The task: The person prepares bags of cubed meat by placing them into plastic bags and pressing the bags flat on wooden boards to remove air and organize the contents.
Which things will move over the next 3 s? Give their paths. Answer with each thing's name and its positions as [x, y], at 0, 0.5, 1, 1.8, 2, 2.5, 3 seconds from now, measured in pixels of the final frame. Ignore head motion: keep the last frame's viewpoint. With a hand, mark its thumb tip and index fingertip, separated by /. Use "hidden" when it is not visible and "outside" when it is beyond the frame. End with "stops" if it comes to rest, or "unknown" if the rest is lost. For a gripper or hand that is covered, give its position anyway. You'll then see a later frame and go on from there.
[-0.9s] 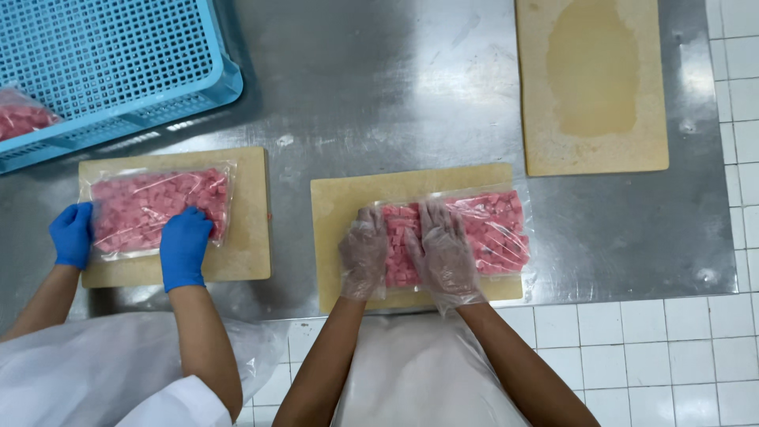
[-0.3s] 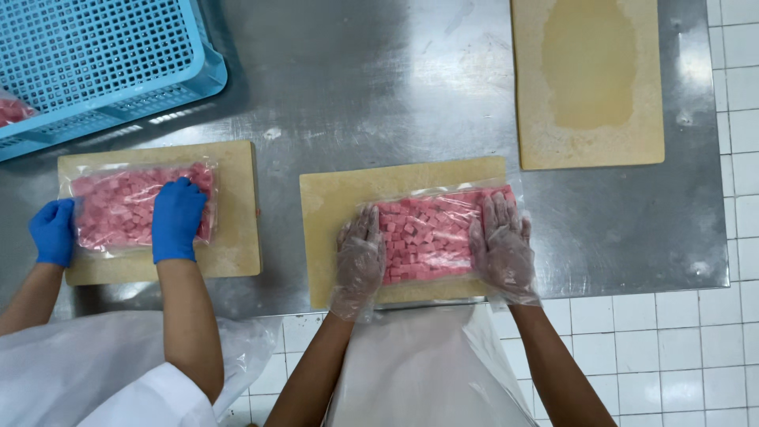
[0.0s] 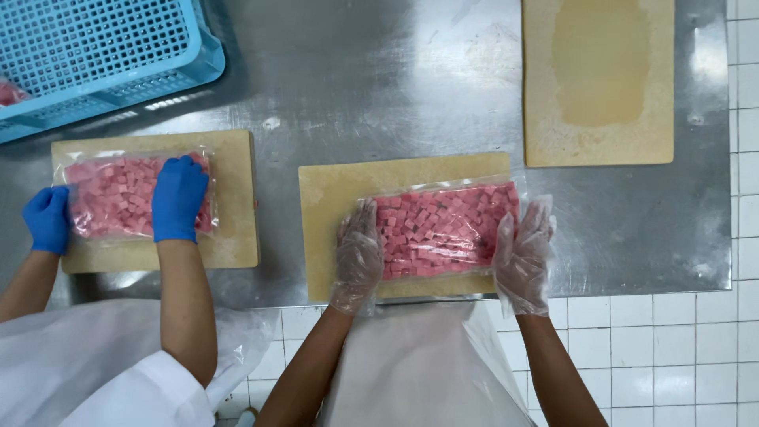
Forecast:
clear plastic bag of pink cubed meat: [441, 231] [445, 228] [441, 233] [449, 229] [451, 231] [418, 231] [405, 225]
left hand: [377, 236]/[371, 204] [381, 242]/[379, 201] [376, 245]/[374, 201] [383, 200]/[374, 207] [370, 201]/[366, 205] [345, 208]/[337, 192] [360, 231]/[350, 195]
right hand: [504, 229]/[517, 206] [406, 220]/[421, 186] [468, 205]/[484, 176] [521, 237]/[523, 247] [522, 249]/[520, 256] [492, 227]/[498, 230] [427, 198]/[439, 165]

